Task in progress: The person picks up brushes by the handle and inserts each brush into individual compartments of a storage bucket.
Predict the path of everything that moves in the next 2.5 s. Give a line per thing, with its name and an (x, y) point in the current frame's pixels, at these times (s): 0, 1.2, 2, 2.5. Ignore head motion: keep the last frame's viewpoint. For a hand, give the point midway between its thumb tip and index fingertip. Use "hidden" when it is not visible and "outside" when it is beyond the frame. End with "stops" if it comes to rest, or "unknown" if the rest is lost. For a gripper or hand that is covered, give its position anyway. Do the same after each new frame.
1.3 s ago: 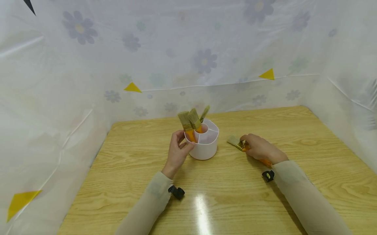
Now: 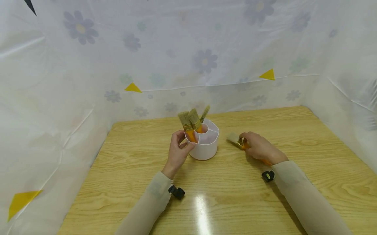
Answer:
orange-handled paintbrush: (246, 148) (244, 136) (242, 131) (239, 130)
right hand: (246, 143) (243, 132) (241, 127) (238, 126)

